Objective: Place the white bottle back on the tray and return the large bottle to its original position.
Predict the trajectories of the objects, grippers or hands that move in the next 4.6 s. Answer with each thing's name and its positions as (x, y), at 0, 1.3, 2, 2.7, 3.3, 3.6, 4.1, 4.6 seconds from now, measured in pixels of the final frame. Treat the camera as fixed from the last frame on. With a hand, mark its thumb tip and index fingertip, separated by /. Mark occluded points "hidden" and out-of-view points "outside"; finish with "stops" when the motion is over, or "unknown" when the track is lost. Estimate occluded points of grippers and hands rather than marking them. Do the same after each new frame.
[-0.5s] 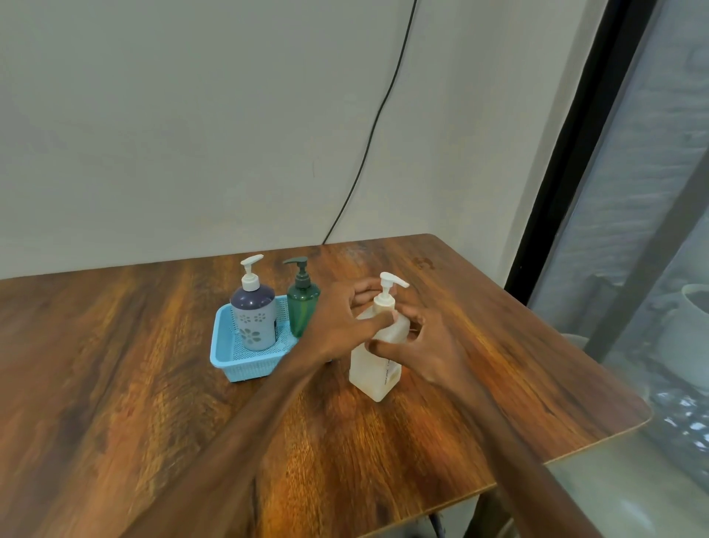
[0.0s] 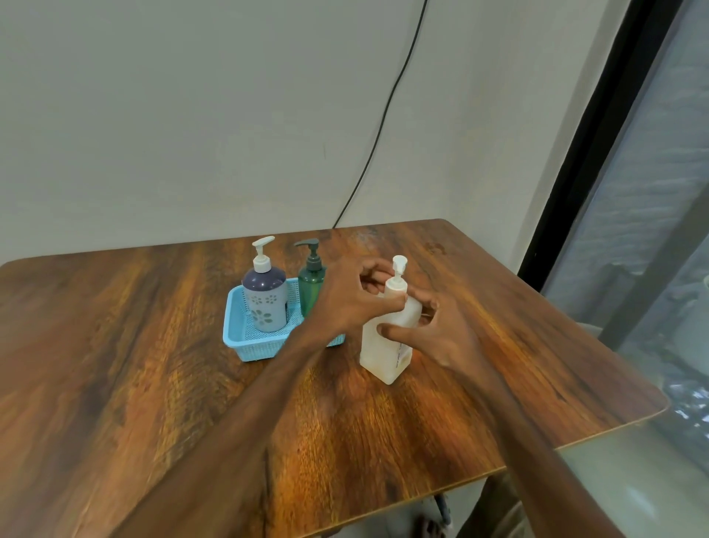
left hand: (401, 300)/(397, 271) (420, 295)/(398, 266) (410, 290)/(403, 290) (406, 296)/(403, 292) (411, 294)/(386, 290) (418, 291)/(387, 290) (404, 301)/(381, 284) (276, 343)/(252, 318)
right hand: (381, 326)/(387, 290) (383, 327)/(390, 293) (386, 330)/(387, 296) (394, 340)/(401, 282) (367, 361)/(393, 314) (374, 360)/(397, 311) (386, 361)/(408, 316) (308, 351)/(318, 310)

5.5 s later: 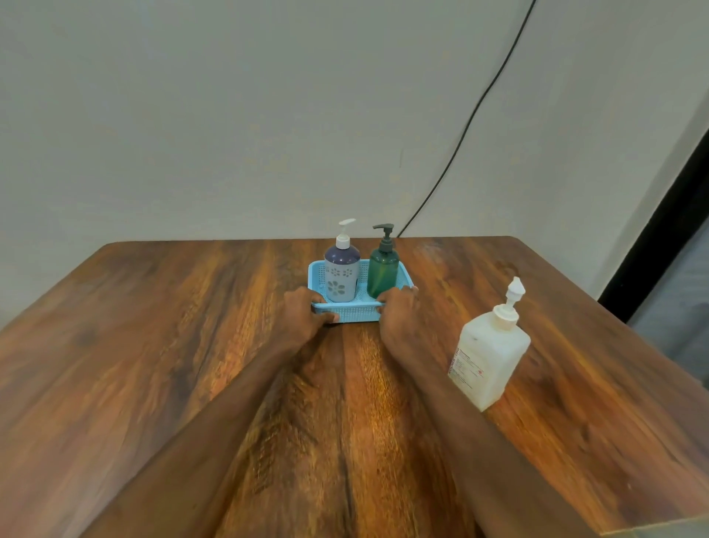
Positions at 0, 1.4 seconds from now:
left hand: (336, 317)/(328, 305) (463, 341)/(466, 315)
right hand: (379, 301)/(382, 299) (471, 376)/(510, 333)

